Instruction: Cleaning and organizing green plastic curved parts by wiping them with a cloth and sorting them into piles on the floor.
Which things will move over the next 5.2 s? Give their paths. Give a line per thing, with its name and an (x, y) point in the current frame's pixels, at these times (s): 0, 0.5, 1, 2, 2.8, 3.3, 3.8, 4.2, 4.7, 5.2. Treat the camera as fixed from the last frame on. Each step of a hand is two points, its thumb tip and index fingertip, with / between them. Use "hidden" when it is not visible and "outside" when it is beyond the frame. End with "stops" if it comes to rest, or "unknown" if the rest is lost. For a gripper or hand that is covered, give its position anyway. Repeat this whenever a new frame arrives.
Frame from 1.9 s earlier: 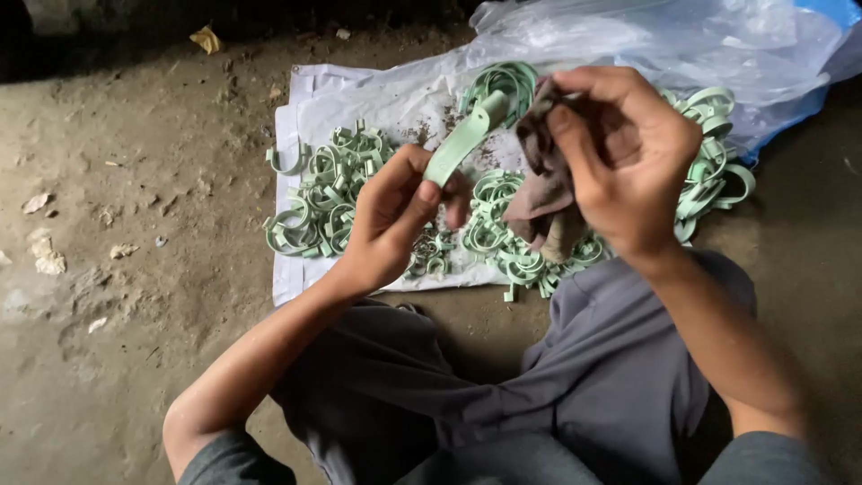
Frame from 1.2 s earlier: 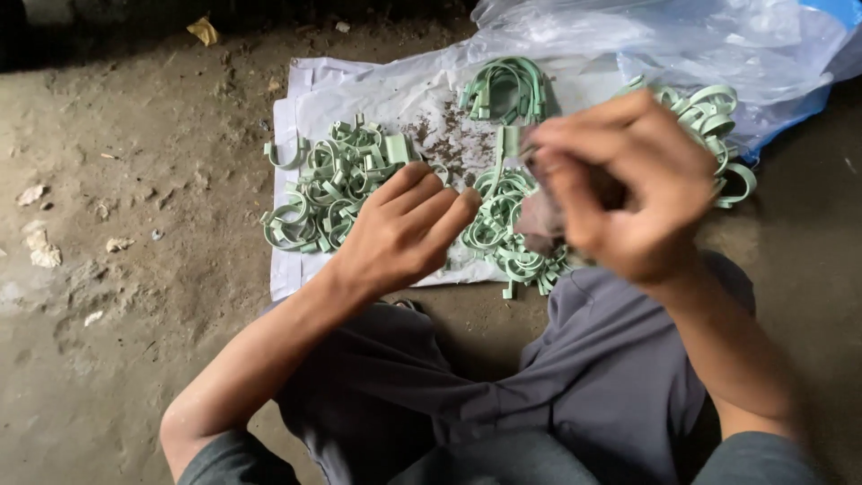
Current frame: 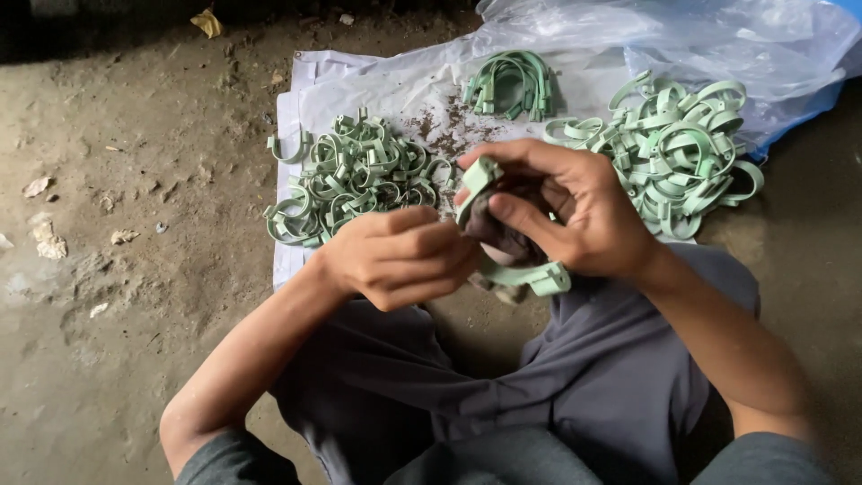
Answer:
brown-purple wiping cloth: (506, 242) (555, 171) (534, 195) (516, 232) (495, 208) (491, 240) (536, 219) (502, 248) (560, 186) (554, 217)
pale green curved plastic clamp: (478, 242) (497, 150) (486, 123) (493, 114) (486, 127) (478, 137) (496, 135) (477, 176) (477, 168) (484, 165)
left hand: (467, 251)/(475, 259) (502, 229)/(486, 233) (475, 203)/(468, 204) (466, 218)/(444, 206) (468, 211)/(456, 218) (471, 206)/(442, 227) (479, 236)/(463, 198) (453, 200)/(462, 208) (443, 173)/(464, 154) (440, 138)/(438, 144)
right hand: (487, 208)/(461, 166) (530, 158)/(552, 109) (546, 136)/(588, 92) (485, 197)/(470, 177) (501, 145)/(496, 121) (494, 150)/(488, 133) (510, 128)/(520, 123) (479, 252)/(470, 161) (509, 186)/(517, 136) (504, 177)/(507, 146)

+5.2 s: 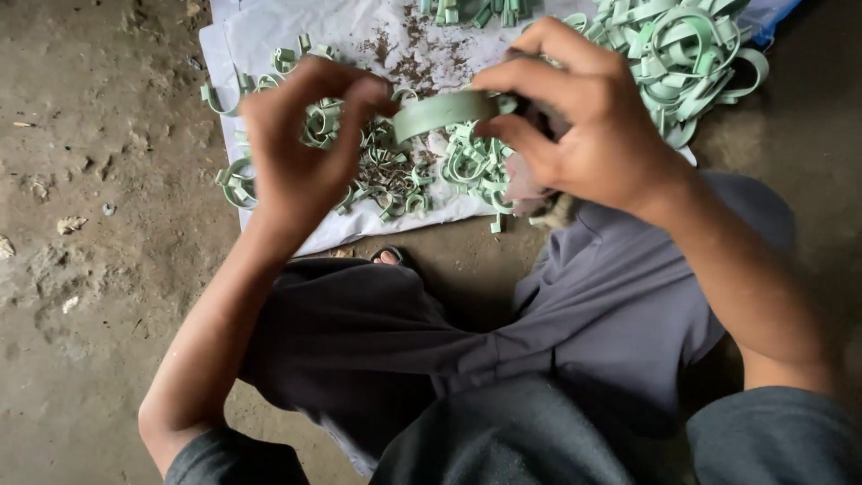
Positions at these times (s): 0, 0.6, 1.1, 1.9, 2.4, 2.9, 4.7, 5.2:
brown-purple wiping cloth: (539, 168) (544, 183) (511, 175) (441, 151) (355, 126) (357, 125) hidden hidden
pale green curved plastic clamp: (444, 112) (453, 185) (488, 270) (566, 92) hidden hidden hidden hidden
pale green curved plastic clamp: hidden hidden hidden hidden hidden hidden (239, 172) (227, 133)
left hand: (381, 83)/(380, 92) (370, 127)/(374, 83) (483, 251)/(485, 143) (420, 170)/(410, 177) (329, 154)/(312, 167) (332, 149)/(310, 157) (279, 179)/(259, 172) (239, 143)/(234, 147)
right hand: (472, 123)/(472, 83) (519, 121)/(499, 128) (487, 191)/(487, 190) (507, 188)/(544, 163) unknown

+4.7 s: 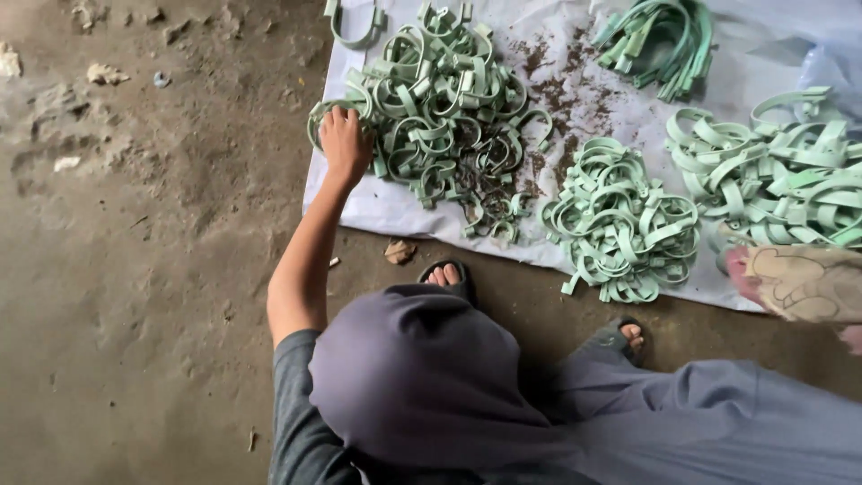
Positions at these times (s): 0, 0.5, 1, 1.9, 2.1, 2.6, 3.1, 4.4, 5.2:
brown-purple wiping cloth: hidden hidden outside (810, 368) (757, 344) (722, 335) (824, 400) (807, 375) (841, 377)
pale green curved plastic clamp: (334, 110) (359, 71) (469, 33) (708, 289) (644, 261) (603, 287) (658, 326) (721, 303) (744, 294)
left hand: (370, 137)/(355, 121) (364, 87)/(357, 89) (468, 47)/(456, 62) (725, 354)/(704, 309) (750, 360)/(711, 325) (717, 335)/(681, 339) (772, 471)/(722, 383) (700, 370)/(704, 358) (724, 387)/(724, 355)

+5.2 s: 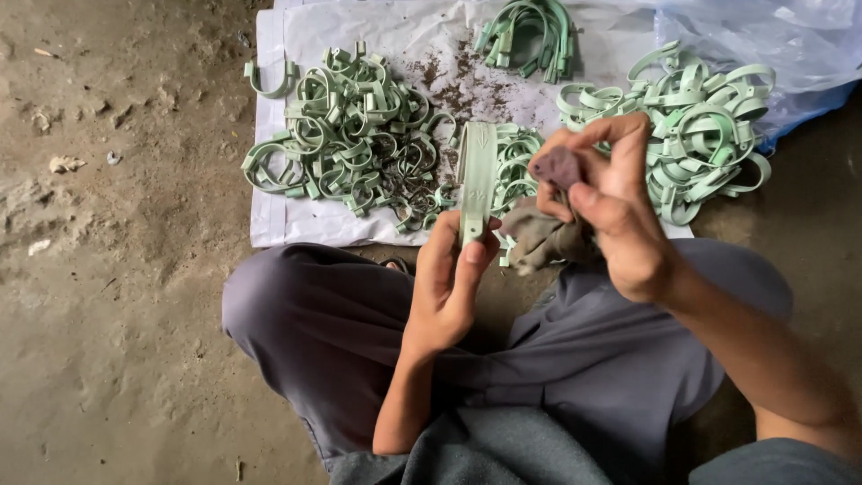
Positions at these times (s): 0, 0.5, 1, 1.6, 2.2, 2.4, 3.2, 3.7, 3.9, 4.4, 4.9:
brown-purple wiping cloth: (550, 216) (505, 230) (500, 235) (512, 223) (578, 206) (553, 230) (509, 257) (549, 248) (537, 253) (523, 248) (511, 271)
pale green curved plastic clamp: (477, 175) (484, 174) (477, 168) (503, 190) (537, 187) (520, 191) (494, 183) (519, 212) (508, 191) (502, 200) (504, 198)
left hand: (475, 246)/(494, 231) (476, 248)/(487, 219) (477, 238)/(480, 219) (488, 254)/(497, 215) (502, 274)/(514, 260) (502, 260)/(521, 229) (485, 235)/(496, 229) (495, 250)/(507, 267) (488, 238)/(515, 242) (486, 256)/(493, 258) (484, 259)/(489, 267)
right hand: (560, 185)/(571, 149) (500, 217)/(493, 202) (487, 217)/(483, 198) (529, 169)/(518, 171) (567, 135)/(567, 140) (533, 185)/(529, 171) (498, 232)/(498, 230) (531, 187)/(537, 198) (514, 204)/(521, 210) (519, 212)/(512, 218) (522, 241)/(512, 249)

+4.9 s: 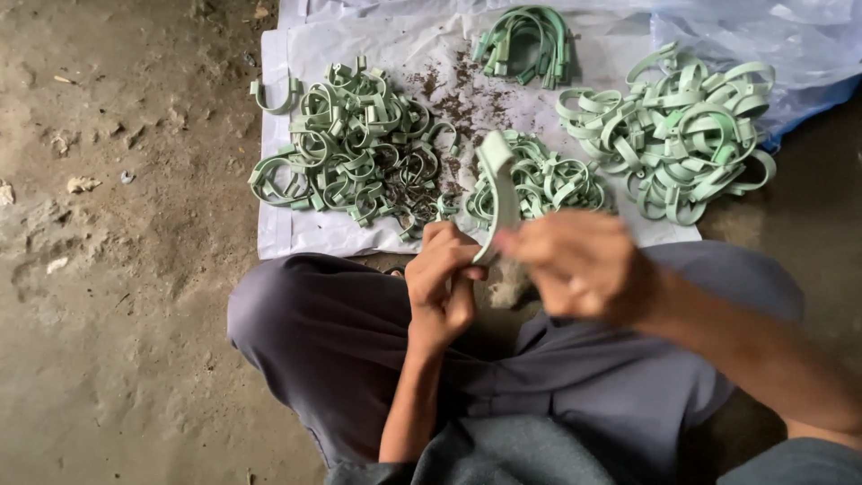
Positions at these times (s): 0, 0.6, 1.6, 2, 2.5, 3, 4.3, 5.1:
brown-purple wiping cloth: (512, 276) (550, 242) (537, 253) (527, 249) (530, 248) (533, 240) (569, 207) (550, 245)
pale green curved plastic clamp: (502, 205) (502, 214) (499, 233) (492, 224) (486, 232) (512, 237) (520, 187) (496, 184)
left hand: (484, 265)/(490, 273) (505, 267)/(513, 262) (479, 280)/(487, 292) (478, 255)/(491, 266) (475, 268)/(482, 262) (494, 257)/(496, 250) (479, 285)/(494, 258) (499, 260)/(511, 244)
right hand: (522, 247)/(512, 254) (533, 213)/(540, 208) (545, 212)/(537, 211) (542, 206)/(529, 206) (514, 209)/(529, 213) (528, 208)/(546, 212) (574, 171)/(600, 129) (539, 214)/(556, 201)

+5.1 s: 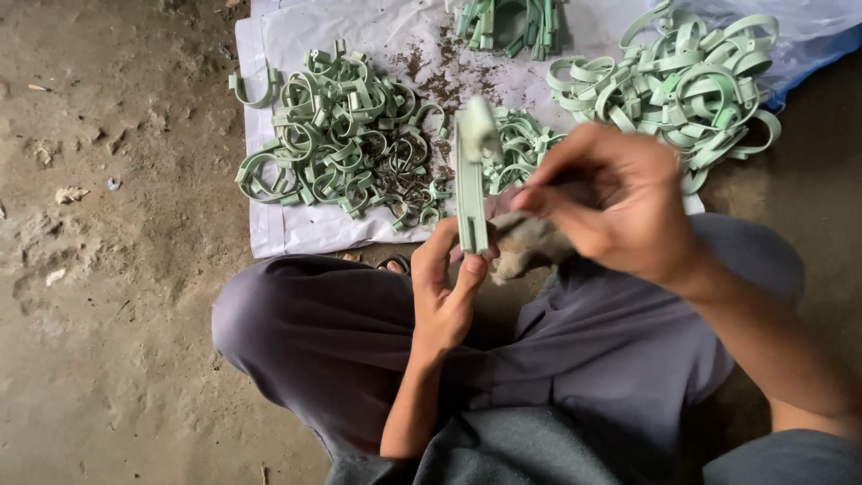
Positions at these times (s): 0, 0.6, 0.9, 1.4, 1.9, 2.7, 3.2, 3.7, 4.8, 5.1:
brown-purple wiping cloth: (528, 236) (519, 224) (521, 222) (526, 187) (504, 222) (496, 253) (494, 199) (492, 191) (507, 223) (503, 168)
pale green curved plastic clamp: (470, 172) (474, 155) (473, 166) (474, 166) (471, 190) (453, 207) (452, 215) (449, 205) (469, 215) (459, 223)
left hand: (476, 255)/(492, 234) (488, 267)/(481, 232) (475, 273)/(479, 243) (473, 259)/(482, 250) (476, 271)/(473, 270) (450, 238)/(466, 256) (451, 252)/(464, 272) (447, 246)/(455, 266) (447, 252)/(459, 263) (441, 259)/(453, 268)
right hand: (515, 202)/(532, 188) (476, 215)/(478, 207) (474, 221)/(476, 213) (475, 192)/(467, 197) (488, 165)/(487, 170) (471, 223)/(448, 224) (481, 228)/(452, 227) (480, 236)/(455, 238) (489, 166)/(476, 160) (477, 186)/(470, 184)

